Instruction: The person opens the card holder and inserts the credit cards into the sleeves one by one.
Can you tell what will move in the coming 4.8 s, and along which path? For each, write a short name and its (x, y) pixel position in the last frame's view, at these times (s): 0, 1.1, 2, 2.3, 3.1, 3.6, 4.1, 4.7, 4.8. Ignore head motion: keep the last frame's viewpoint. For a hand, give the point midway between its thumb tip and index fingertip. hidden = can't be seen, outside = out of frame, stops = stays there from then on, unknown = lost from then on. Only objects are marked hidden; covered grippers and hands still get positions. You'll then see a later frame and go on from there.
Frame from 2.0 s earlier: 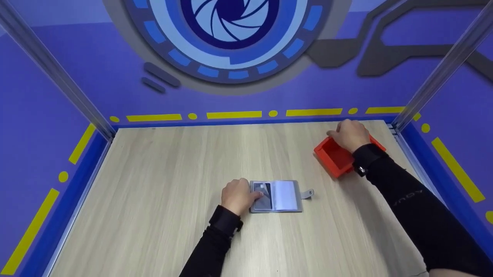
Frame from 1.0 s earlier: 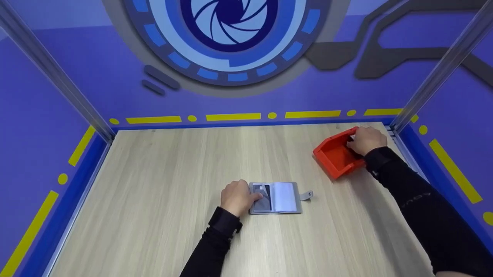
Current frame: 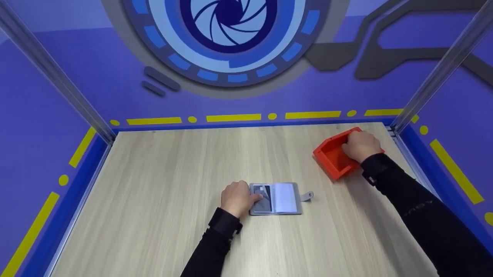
right hand: (349, 151) (287, 188) (281, 184) (269, 185) (265, 191) (314, 156) (355, 147) (360, 146) (360, 145)

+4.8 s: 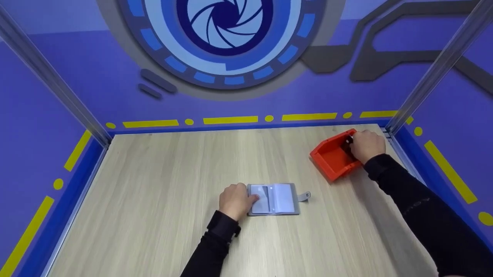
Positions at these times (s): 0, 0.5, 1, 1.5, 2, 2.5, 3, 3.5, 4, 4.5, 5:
black credit card: hidden (350, 143) (348, 143) (295, 179) (279, 197) (275, 197) (274, 197) (273, 196) (264, 198) (260, 200) (259, 200)
right hand: (357, 147) (356, 146) (350, 143) (301, 177) (287, 195) (284, 196) (282, 196) (280, 195) (273, 198) (273, 200) (279, 191)

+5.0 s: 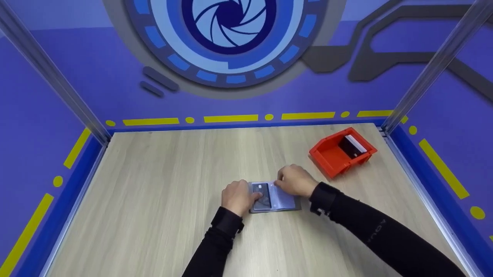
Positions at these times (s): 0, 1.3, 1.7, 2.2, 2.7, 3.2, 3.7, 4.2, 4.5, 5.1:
black credit card: (350, 148) (350, 148) (350, 148) (350, 148) (350, 148) (350, 148) (349, 146) (348, 145) (347, 145) (329, 145)
right hand: (280, 188) (285, 186) (270, 186) (264, 191) (265, 188) (299, 161) (344, 144) (353, 146) (353, 144) (333, 149)

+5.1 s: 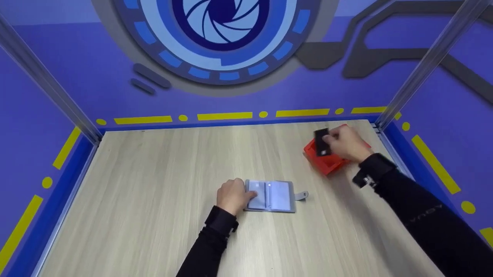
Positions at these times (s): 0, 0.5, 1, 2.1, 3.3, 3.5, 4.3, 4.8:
black credit card: (323, 142) (282, 191) (275, 194) (262, 194) (258, 195) stops
right hand: (327, 146) (291, 189) (283, 193) (272, 195) (281, 185) (286, 188) stops

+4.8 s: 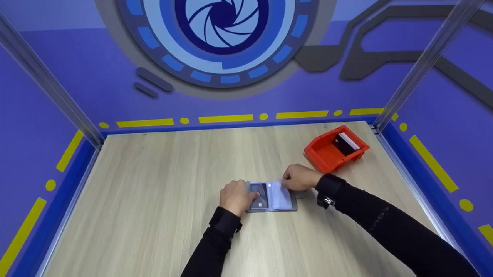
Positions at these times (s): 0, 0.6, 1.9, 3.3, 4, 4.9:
black credit card: (344, 145) (344, 145) (344, 145) (344, 145) (340, 142) (334, 138)
right hand: (287, 189) (275, 184) (262, 186) (343, 146) (347, 146) (338, 143)

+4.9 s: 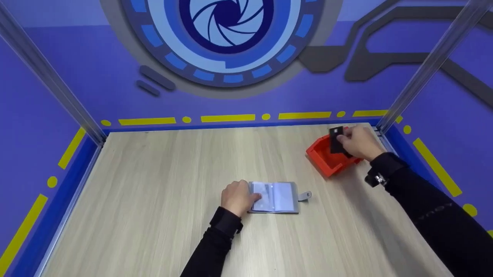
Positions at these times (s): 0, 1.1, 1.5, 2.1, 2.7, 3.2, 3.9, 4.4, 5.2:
black credit card: (337, 140) (276, 193) (273, 194) (266, 196) (263, 196) stops
right hand: (341, 145) (283, 194) (281, 195) (276, 198) (277, 196) (276, 196) (290, 189) stops

